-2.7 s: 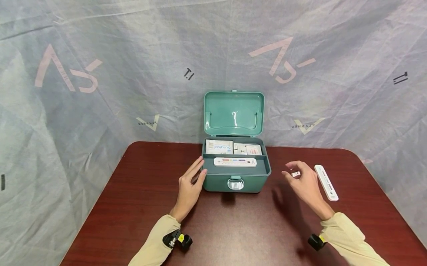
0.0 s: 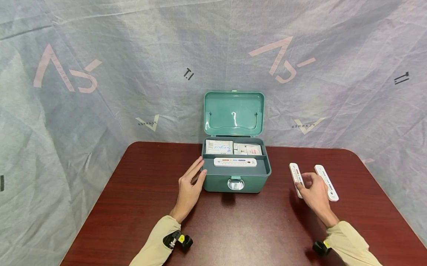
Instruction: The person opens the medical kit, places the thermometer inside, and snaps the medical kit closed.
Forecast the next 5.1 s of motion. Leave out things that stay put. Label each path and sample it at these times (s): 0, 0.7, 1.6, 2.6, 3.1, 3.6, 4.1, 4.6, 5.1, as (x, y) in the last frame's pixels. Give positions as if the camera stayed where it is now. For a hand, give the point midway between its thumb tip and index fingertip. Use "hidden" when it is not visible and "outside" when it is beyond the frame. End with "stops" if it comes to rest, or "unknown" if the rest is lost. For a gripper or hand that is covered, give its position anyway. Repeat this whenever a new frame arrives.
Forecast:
white thermometer case: (297, 180) (298, 180) (295, 180) (294, 178) (292, 177) (289, 175) (287, 172) stops
right hand: (301, 179) (301, 187) (301, 191) (300, 188) (299, 187) (297, 186) (295, 184) (295, 182) (295, 180)

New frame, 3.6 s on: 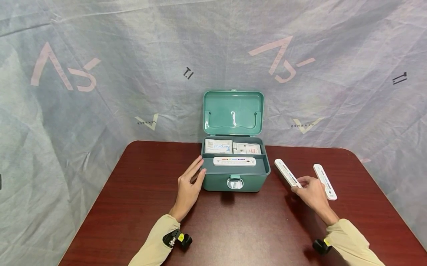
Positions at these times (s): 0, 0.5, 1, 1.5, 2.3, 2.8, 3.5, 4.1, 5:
white thermometer case: (288, 174) (287, 172) (286, 171) (285, 169) (284, 166) (284, 164) (284, 161) (282, 159) (276, 159)
right hand: (296, 185) (294, 183) (294, 182) (294, 180) (293, 177) (293, 175) (293, 173) (291, 172) (286, 171)

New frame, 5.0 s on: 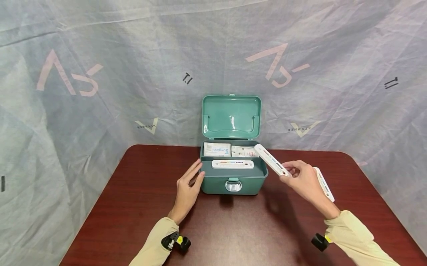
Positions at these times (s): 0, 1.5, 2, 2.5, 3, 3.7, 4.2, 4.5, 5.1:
white thermometer case: (273, 161) (258, 161) (255, 161) (249, 163) (245, 164) (240, 166) (238, 165) (236, 165) (235, 167)
right hand: (283, 172) (270, 170) (268, 170) (262, 170) (259, 169) (254, 171) (252, 169) stops

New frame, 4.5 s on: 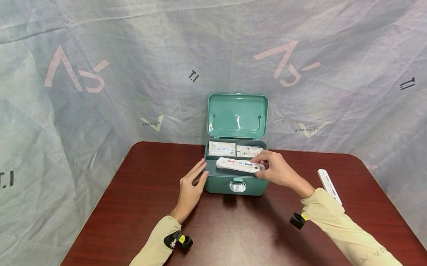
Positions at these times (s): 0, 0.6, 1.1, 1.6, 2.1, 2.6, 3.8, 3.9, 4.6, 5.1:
right hand: (255, 169) (254, 169) (252, 169) (253, 169) (253, 171) (252, 173) (255, 173) (256, 173) (262, 169) (271, 169)

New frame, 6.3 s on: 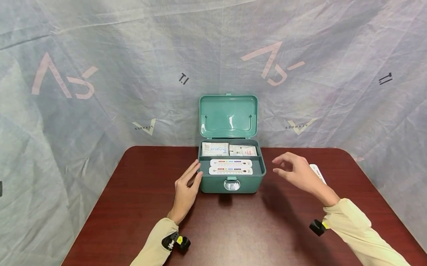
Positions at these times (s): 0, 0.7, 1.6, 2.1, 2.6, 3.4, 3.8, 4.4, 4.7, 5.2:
right hand: (275, 167) (283, 169) (292, 170) (298, 170) (303, 170) (310, 170) (313, 171) (317, 172) (319, 174) (322, 177)

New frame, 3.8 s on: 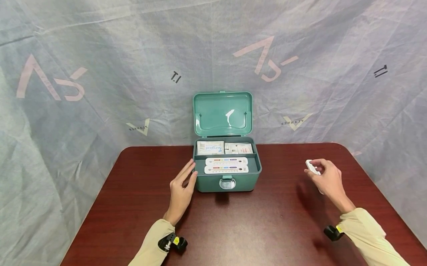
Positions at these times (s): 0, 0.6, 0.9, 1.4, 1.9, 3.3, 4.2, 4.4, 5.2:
white thermometer case: (316, 172) (316, 172) (316, 172) (316, 172) (316, 175) (314, 176) (310, 175) (308, 174) (303, 171)
right hand: (310, 167) (313, 168) (316, 170) (318, 173) (321, 179) (320, 186) (319, 184) (317, 184) (313, 181)

